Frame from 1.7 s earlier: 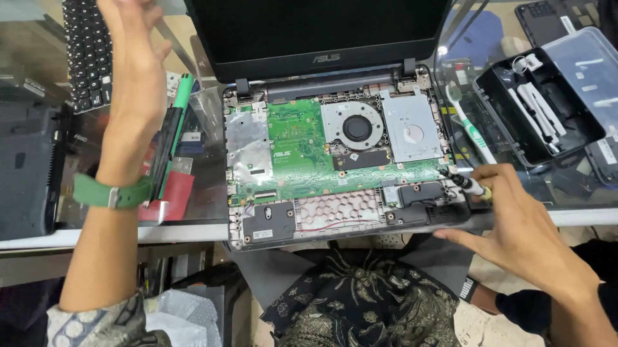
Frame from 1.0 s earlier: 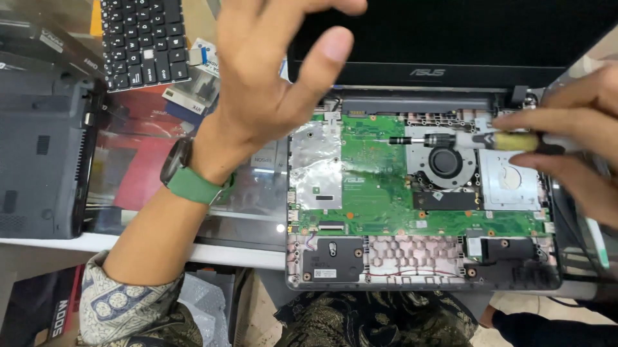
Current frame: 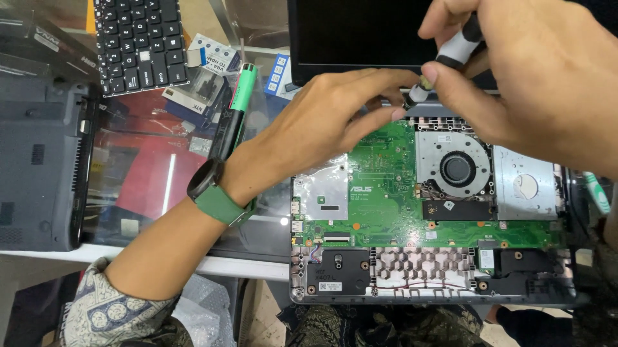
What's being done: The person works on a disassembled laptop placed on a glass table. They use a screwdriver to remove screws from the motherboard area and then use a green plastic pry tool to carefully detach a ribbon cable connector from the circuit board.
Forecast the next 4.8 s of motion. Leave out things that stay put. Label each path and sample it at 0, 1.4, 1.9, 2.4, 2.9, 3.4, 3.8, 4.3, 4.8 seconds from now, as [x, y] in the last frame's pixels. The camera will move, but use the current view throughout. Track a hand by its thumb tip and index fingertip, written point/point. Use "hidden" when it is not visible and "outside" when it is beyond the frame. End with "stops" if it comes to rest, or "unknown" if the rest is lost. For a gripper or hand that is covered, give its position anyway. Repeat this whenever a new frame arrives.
precision screwdriver with yellow band: [435, 74] [467, 82] [460, 89] [453, 85] [445, 91] [446, 99] [462, 89] [461, 82] outside
left hand: [403, 115]/[420, 79] [438, 120]/[447, 99] [446, 121]/[455, 105] [448, 116]/[427, 115] [437, 121]/[414, 117] [428, 126]/[435, 110] [439, 127]/[431, 110] [433, 127]/[426, 104] [417, 92]/[402, 83]
right hand: [437, 66]/[436, 34] [464, 84]/[486, 58] [452, 110]/[461, 83] [450, 116]/[454, 74] [505, 91]/[451, 84] [470, 88]/[471, 88] [462, 106]/[458, 73] [470, 90]/[467, 67] [486, 17]/[490, 33]

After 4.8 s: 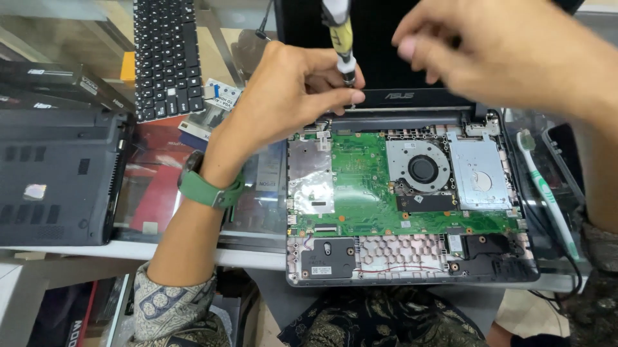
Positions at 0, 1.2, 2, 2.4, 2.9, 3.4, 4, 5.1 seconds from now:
precision screwdriver with yellow band: [341, 39] [255, 40] [306, 92] [308, 94] [292, 107] [287, 106] [296, 102] [299, 100]
left hand: [366, 100]/[356, 95] [274, 98]/[261, 86] [299, 134]/[281, 121] [300, 135]/[294, 122] [295, 138]/[282, 127] [298, 138]/[277, 123] [299, 141]/[281, 125] [294, 134]/[294, 126]

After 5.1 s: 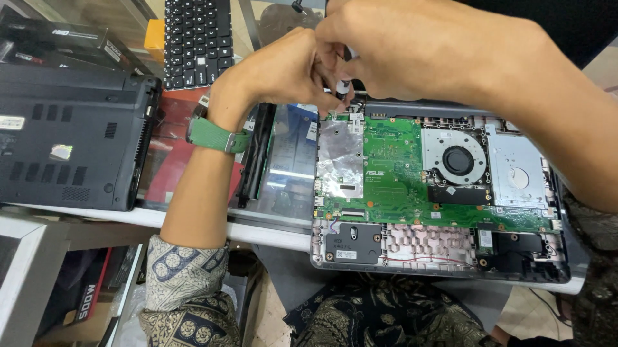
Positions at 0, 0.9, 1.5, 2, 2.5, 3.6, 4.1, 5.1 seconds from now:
precision screwdriver with yellow band: [345, 74] [282, 0] [271, 7] outside [207, 130] [229, 120] stops
left hand: [334, 111]/[335, 103] [305, 61]/[294, 44] [278, 36]/[257, 27] [251, 17]/[243, 8] [206, 170]/[194, 162] [355, 86]/[343, 95] [326, 80]/[311, 89] [321, 105]/[310, 113]
right hand: [354, 73]/[350, 71] [314, 101]/[324, 70] [295, 117]/[305, 118] [460, 125]/[456, 112] [560, 162]/[550, 140] [428, 128]/[399, 112] [428, 125]/[391, 108] [436, 131]/[390, 112]

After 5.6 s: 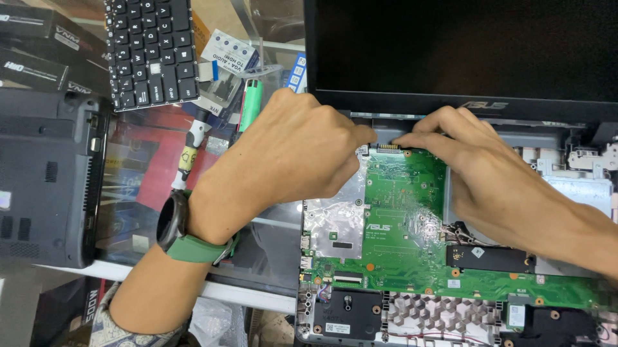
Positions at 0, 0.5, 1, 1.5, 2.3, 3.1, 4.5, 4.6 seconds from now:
precision screwdriver with yellow band: [188, 157] [188, 157] [188, 157] [188, 157] [187, 147] [405, 314] [534, 228] [533, 229]
left hand: [336, 145]/[329, 155] [347, 152]/[364, 144] [246, 163]/[287, 179] [231, 91]/[195, 112] [189, 102]/[171, 129] [417, 211]/[419, 158] [496, 261]/[500, 232] [496, 261]/[500, 232]
right hand: [468, 175]/[397, 144] [467, 170]/[398, 143] [465, 166]/[399, 139] [459, 163]/[401, 140] [455, 162]/[397, 141] [467, 285]/[484, 174] [497, 236]/[604, 177] [495, 235]/[605, 179]

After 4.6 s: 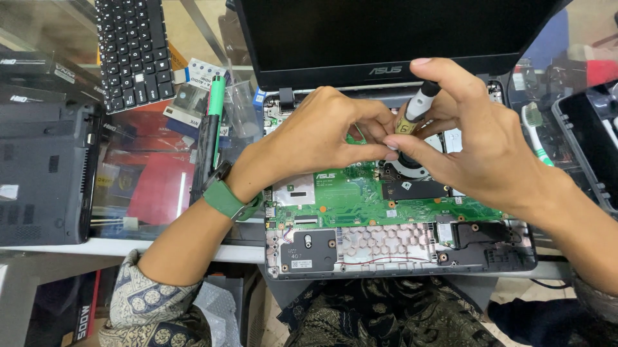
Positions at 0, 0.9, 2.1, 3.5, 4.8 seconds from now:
precision screwdriver with yellow band: [407, 124] [406, 137] [399, 137] [128, 17] [176, 118]
left hand: [396, 161]/[395, 140] [398, 179]/[379, 151] [393, 179]/[385, 153] [122, 5]/[121, 28] [185, 152]/[167, 144]
right hand: [393, 144]/[420, 67] [398, 168]/[411, 125] [434, 146]/[435, 152] [224, 134]/[227, 141] [427, 246]/[434, 197]

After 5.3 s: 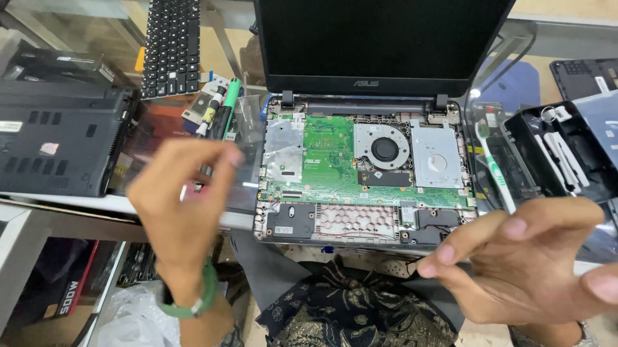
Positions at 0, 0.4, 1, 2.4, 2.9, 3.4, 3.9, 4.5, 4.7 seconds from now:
left hand: [238, 160]/[235, 159] [417, 299]/[420, 288] [424, 276]/[415, 275] [487, 346]/[471, 342] [551, 310]/[558, 300] outside [325, 90]/[340, 93] [308, 106]/[311, 96] [308, 109]/[311, 99]
right hand: [509, 264]/[531, 243] [550, 343]/[491, 281] outside/[459, 284] [496, 328]/outside [566, 318]/[566, 304] outside [392, 145]/[377, 129] [361, 122]/[351, 105] [363, 120]/[355, 109]

